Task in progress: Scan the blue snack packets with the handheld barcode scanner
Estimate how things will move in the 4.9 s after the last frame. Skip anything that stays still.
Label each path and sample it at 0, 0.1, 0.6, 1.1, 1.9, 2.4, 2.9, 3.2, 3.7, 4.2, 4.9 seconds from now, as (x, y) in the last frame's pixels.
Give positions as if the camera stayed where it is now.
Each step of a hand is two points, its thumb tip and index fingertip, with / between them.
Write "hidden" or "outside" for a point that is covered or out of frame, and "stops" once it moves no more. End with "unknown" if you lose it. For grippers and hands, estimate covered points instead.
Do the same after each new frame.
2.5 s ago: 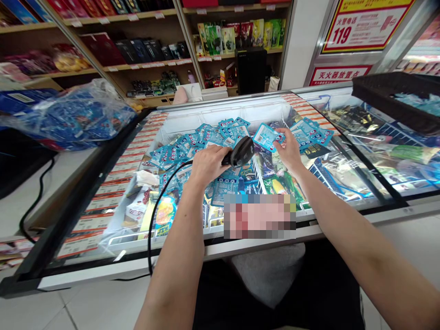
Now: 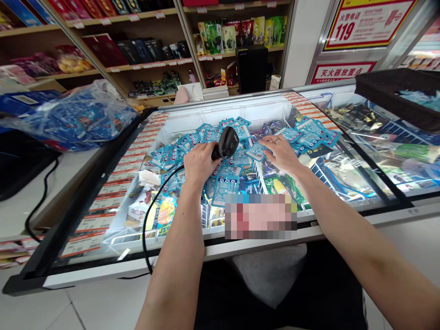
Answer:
black handheld barcode scanner: (225, 145) (225, 145) (226, 146) (235, 151) (239, 153) (239, 154) (237, 151) (231, 147) (227, 146) stops
blue snack packet: (257, 151) (257, 151) (261, 152) (269, 137) (269, 137) (269, 138) (275, 134) (287, 135) stops
left hand: (220, 157)/(217, 146) (220, 157)/(218, 146) (222, 158)/(219, 147) (228, 160)/(228, 150) (232, 162)/(231, 152) (232, 162)/(232, 153) (231, 161)/(230, 151) (224, 159)/(223, 147) (222, 158)/(220, 147) stops
right hand: (264, 151)/(257, 145) (263, 152)/(258, 143) (263, 160)/(264, 140) (276, 137)/(278, 133) (276, 138)/(279, 133) (276, 138)/(279, 133) (282, 133)/(284, 127) (293, 132)/(298, 126) (281, 141)/(282, 140) (275, 144)/(270, 138) (258, 160)/(259, 151)

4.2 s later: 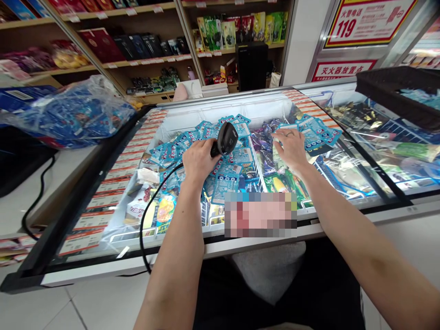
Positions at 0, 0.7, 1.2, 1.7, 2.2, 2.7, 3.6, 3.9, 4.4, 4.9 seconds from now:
black handheld barcode scanner: (224, 140) (225, 141) (226, 142) (227, 142) (228, 142) (235, 148) (239, 152) (239, 152) (231, 145) (222, 140)
blue snack packet: hidden (250, 152) (262, 142) (269, 137) (271, 137) (269, 137) (269, 137) (269, 137) (283, 134) (282, 135)
left hand: (220, 153)/(215, 142) (221, 153)/(216, 143) (221, 154)/(218, 144) (222, 155)/(218, 144) (223, 154)/(220, 144) (227, 158)/(228, 147) (231, 161)/(232, 151) (231, 160)/(232, 151) (225, 157)/(223, 146) (219, 152)/(214, 143)
right hand: (275, 142)/(270, 136) (258, 158)/(259, 149) (262, 150)/(269, 128) (277, 133)/(277, 124) (267, 144)/(275, 123) (276, 134)/(275, 127) (277, 133)/(276, 127) (277, 133)/(276, 127) (290, 129)/(290, 125) (276, 140)/(281, 135)

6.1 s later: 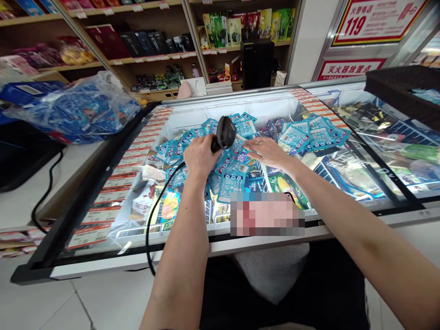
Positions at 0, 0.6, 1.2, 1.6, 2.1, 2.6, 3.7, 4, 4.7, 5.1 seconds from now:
black handheld barcode scanner: (223, 135) (228, 138) (232, 140) (240, 146) (243, 149) (243, 149) (242, 147) (241, 147) (218, 135) (219, 137)
blue snack packet: (241, 147) (256, 144) (265, 134) (267, 130) (267, 130) (267, 130) (267, 131) (271, 130) (280, 138) (280, 138)
left hand: (221, 149)/(215, 139) (224, 150)/(219, 141) (228, 152)/(224, 141) (233, 156)/(233, 144) (235, 158)/(236, 147) (236, 159)/(237, 147) (234, 157)/(234, 146) (233, 156)/(233, 145) (218, 149)/(211, 138) (218, 150)/(212, 139)
right hand: (249, 153)/(244, 148) (265, 145)/(263, 142) (265, 142)/(272, 133) (273, 134)/(274, 126) (273, 135)/(274, 126) (274, 135)/(275, 126) (274, 133)/(275, 125) (279, 132)/(281, 122) (249, 156)/(249, 154) (236, 182)/(241, 165)

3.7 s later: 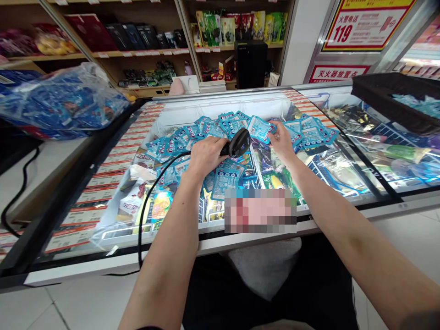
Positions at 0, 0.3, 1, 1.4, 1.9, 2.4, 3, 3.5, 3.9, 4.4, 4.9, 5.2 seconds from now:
black handheld barcode scanner: (235, 145) (235, 145) (211, 132) (212, 135) (214, 134) (217, 135) (236, 144) (238, 146) (238, 146) (238, 146) (234, 144) (233, 145)
blue snack packet: (261, 129) (264, 128) (273, 134) stops
blue snack packet: (225, 184) (225, 184) (225, 184) (225, 184) (248, 142) (257, 134) (268, 124) (267, 125) (267, 125) (266, 125) (279, 126) (287, 126)
left hand: (227, 155)/(228, 144) (226, 154)/(226, 143) (211, 146)/(205, 135) (211, 147)/(205, 136) (212, 147)/(206, 138) (213, 148)/(208, 138) (226, 152)/(227, 142) (228, 156)/(229, 145) (228, 155)/(229, 145) (228, 156)/(229, 145) (224, 154)/(226, 143) (224, 154)/(225, 144)
right hand: (267, 131)/(268, 124) (272, 130)/(274, 121) (243, 153)/(243, 152) (230, 180)/(235, 163) (250, 138)/(258, 148) (263, 129)/(264, 136) (271, 128)/(274, 128) stops

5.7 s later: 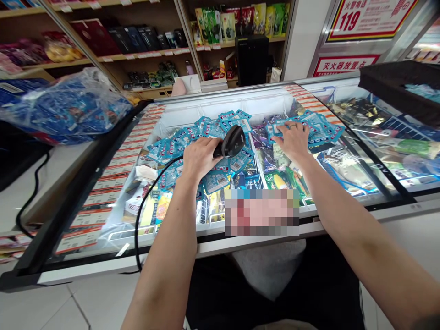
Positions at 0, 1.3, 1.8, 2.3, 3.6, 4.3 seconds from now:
black handheld barcode scanner: (230, 143) (224, 139) (231, 144) (234, 146) (230, 143) (214, 134)
blue snack packet: (240, 161) (243, 153) (262, 132) hidden (269, 125) (287, 126)
left hand: (222, 154)/(222, 143) (218, 151)/(215, 141) (222, 155)/(223, 144) (225, 156)/(226, 145) (222, 154)/(222, 143) (210, 147)/(205, 136)
right hand: (272, 134)/(277, 130) (250, 160)/(246, 142) (265, 135)/(269, 127) unknown

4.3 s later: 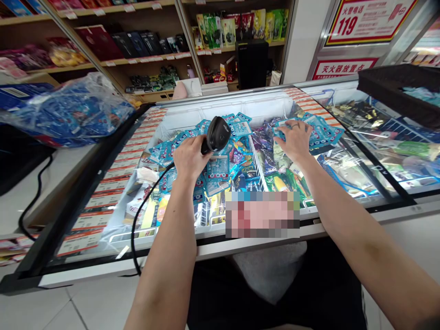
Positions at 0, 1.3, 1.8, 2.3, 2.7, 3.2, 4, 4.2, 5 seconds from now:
black handheld barcode scanner: (215, 137) (198, 133) (202, 134) (227, 147) (233, 150) (235, 152) (236, 152) (236, 152) (231, 149)
blue snack packet: (218, 168) (229, 164) (237, 159) (266, 130) (264, 134) (265, 133) (265, 133) (265, 133) (293, 125)
left hand: (211, 150)/(206, 139) (201, 146)/(192, 138) (204, 147)/(195, 140) (219, 156)/(218, 146) (225, 160)/(227, 149) (227, 161)/(228, 150) (227, 162)/(229, 150) (227, 162)/(229, 150) (222, 159)/(223, 148)
right hand: (279, 134)/(280, 129) (241, 167)/(239, 167) (240, 169)/(241, 154) (268, 135)/(272, 123) (270, 135)/(272, 127) (270, 134)/(273, 127) (271, 135)/(272, 127) (270, 135)/(272, 128) (275, 132)/(281, 124)

